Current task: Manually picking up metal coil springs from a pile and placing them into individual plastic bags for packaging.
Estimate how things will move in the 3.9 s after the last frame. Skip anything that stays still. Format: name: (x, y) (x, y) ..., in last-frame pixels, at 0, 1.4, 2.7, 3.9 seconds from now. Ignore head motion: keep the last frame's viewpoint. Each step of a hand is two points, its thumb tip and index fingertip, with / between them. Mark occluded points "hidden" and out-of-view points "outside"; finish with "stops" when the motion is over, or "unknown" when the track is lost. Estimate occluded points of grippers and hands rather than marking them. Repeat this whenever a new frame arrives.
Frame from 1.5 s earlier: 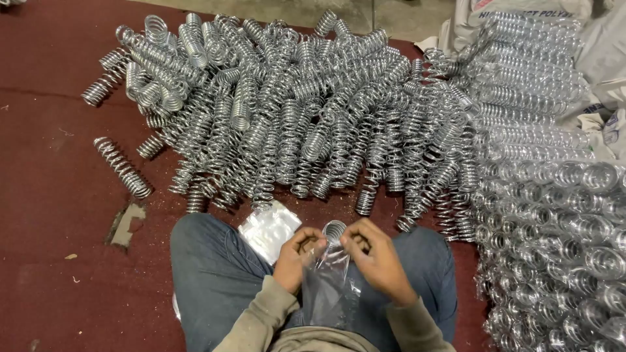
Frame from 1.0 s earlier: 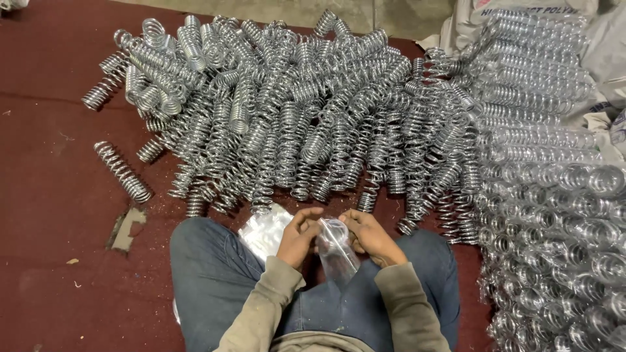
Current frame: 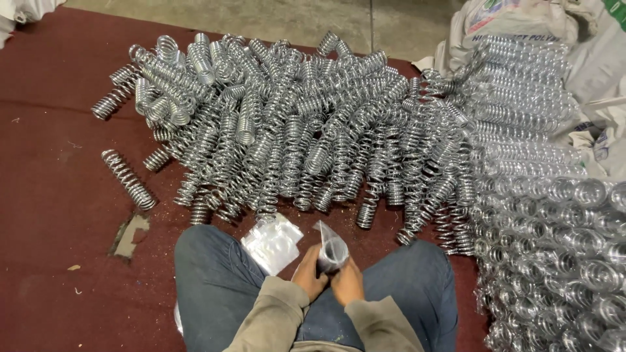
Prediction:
metal coil spring: (333, 256) (342, 276) hidden hidden
clear plastic bag: (332, 249) (341, 276) hidden hidden
metal coil spring: (426, 209) (426, 209) (412, 212) (321, 239)
clear plastic bag: hidden hidden (273, 246) (303, 315)
left hand: (322, 275)/(328, 244) (354, 296)/(331, 259) (251, 232)/(248, 232) (297, 272)/(314, 272)
right hand: (341, 274)/(336, 251) (355, 269)/(330, 261) (398, 224)/(378, 209) (330, 269)/(330, 267)

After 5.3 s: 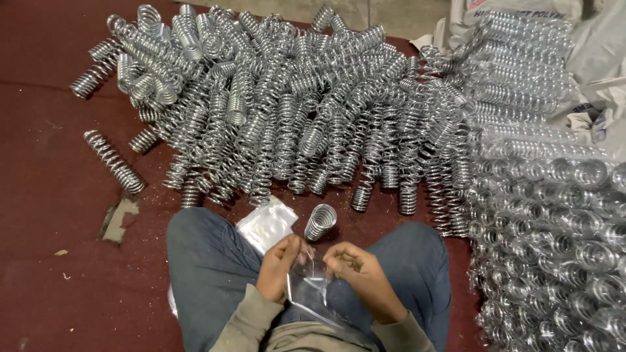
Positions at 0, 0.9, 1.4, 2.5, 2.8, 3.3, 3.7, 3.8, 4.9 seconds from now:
metal coil spring: (320, 223) (317, 221) (320, 224) (328, 249) (332, 260) (332, 261) (334, 259) (334, 258) (564, 75)
clear plastic bag: (315, 293) (312, 217) (321, 221) (329, 249) (320, 259) (318, 261) (317, 259) (318, 259) (558, 70)
left hand: (297, 237)/(304, 258) (299, 224)/(299, 225) (321, 245)/(316, 221) (339, 252)/(347, 243) (362, 259)/(353, 260) (353, 255)/(350, 257) (361, 256)/(349, 256) (361, 255)/(349, 256) (233, 224)/(219, 218)
right hand: (328, 260)/(325, 263) (323, 229)/(321, 221) (325, 251)/(326, 232) (322, 255)/(319, 254) (345, 253)/(348, 231) (344, 257)/(339, 238) (340, 256)/(338, 239) (341, 256)/(338, 240) (580, 96)/(579, 83)

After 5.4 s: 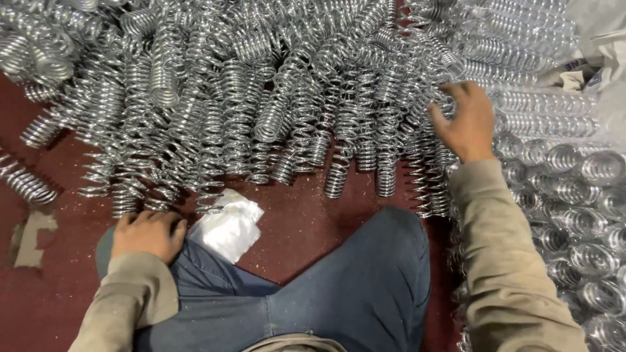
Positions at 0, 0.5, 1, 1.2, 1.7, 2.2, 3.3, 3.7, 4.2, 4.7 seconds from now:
metal coil spring: (386, 171) (373, 170) (291, 235) (292, 261) (292, 250) (292, 250) (296, 226) (296, 225) (282, 243) (270, 296)
clear plastic bag: hidden (236, 225) (224, 244) (224, 309) outside (287, 312) (293, 233) (296, 224) (281, 235) (272, 292)
left hand: (183, 222)/(177, 222) (208, 221)/(208, 218) (199, 230)/(194, 224) (220, 316)/(199, 297) (283, 312)/(287, 294) (280, 260)/(286, 268) (271, 233)/(271, 226) (291, 248)/(280, 220) (296, 284)/(273, 249) (293, 306)/(263, 260)
right hand: (429, 104)/(440, 90) (362, 192)/(377, 184) (285, 267)/(303, 257) (268, 315)/(282, 272) (309, 309)/(308, 296) (307, 277)/(302, 272) (297, 229)/(297, 225) (301, 248)/(299, 241) (282, 303)/(296, 255) (274, 283)/(264, 281)

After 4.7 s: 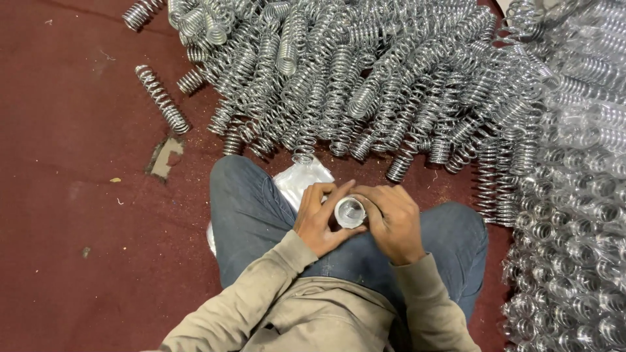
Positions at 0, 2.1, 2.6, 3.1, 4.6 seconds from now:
metal coil spring: (349, 212) hidden hidden hidden outside
clear plastic bag: (349, 212) hidden hidden hidden outside
left hand: (363, 228)/(351, 181) (198, 242)/(179, 234) (213, 238)/(194, 228) (197, 237)/(191, 235) (275, 160)/(272, 161)

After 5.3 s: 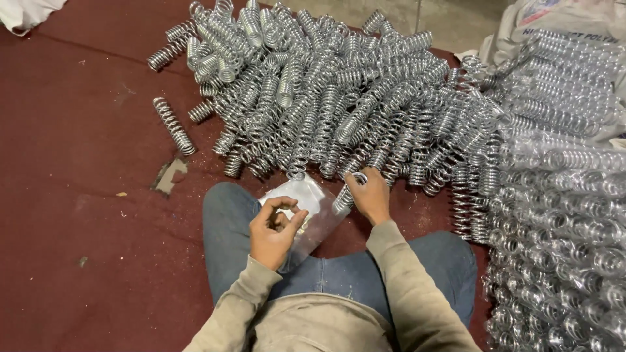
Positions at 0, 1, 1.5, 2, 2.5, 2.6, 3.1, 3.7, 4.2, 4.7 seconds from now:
metal coil spring: (349, 194) (352, 189) (352, 189) (352, 189) (352, 189) (352, 189) (352, 189) (352, 189) (355, 187) (359, 176)
clear plastic bag: (308, 227) (315, 265) (331, 274) (351, 243) (346, 257) (346, 267) (348, 232) (346, 214) (344, 191) (359, 178)
left hand: (304, 209)/(293, 201) (344, 225)/(350, 235) (323, 214)/(338, 223) (335, 233)/(342, 239) (348, 238)/(352, 246) (334, 223)/(343, 244) (348, 184)/(347, 190) (341, 185)/(341, 197) (338, 190)/(331, 189) (348, 217)/(346, 199)
right hand: (346, 173)/(356, 180) (373, 211)/(371, 220) (335, 245)/(338, 244) (372, 223)/(368, 235) (369, 227)/(375, 231) (361, 229)/(366, 233) (371, 186)/(370, 188) (366, 187)/(357, 191) (357, 201)/(355, 195) (337, 231)/(352, 205)

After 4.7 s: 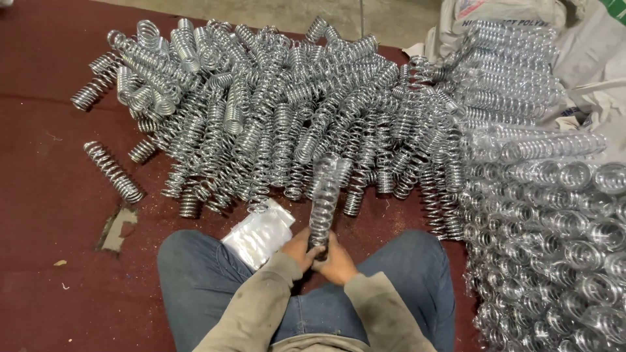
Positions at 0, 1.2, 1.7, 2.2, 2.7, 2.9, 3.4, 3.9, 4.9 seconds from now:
metal coil spring: (324, 205) (365, 216) (544, 135) hidden hidden hidden hidden hidden hidden
clear plastic bag: (327, 198) (361, 214) (546, 138) hidden hidden hidden hidden hidden hidden
metal coil spring: hidden hidden hidden (426, 158) (381, 194) (398, 184) (318, 244) stops
clear plastic bag: hidden hidden hidden (263, 234) (263, 234) (263, 234) (227, 226) (286, 283) (323, 296)
left hand: (321, 243)/(317, 223) (299, 265)/(272, 231) (227, 240)/(217, 238) (238, 234)/(229, 222) (250, 226)/(239, 212) (236, 224)/(236, 223) (201, 208)/(205, 201) (270, 272)/(270, 269) (308, 239)/(309, 247)
right hand: (312, 261)/(324, 228) (395, 209)/(381, 195) (503, 127)/(517, 113) (423, 145)/(440, 121) (390, 182)/(410, 151) (380, 219)/(424, 179) (305, 256)/(314, 233) (308, 266)/(306, 257) (332, 242)/(331, 241)

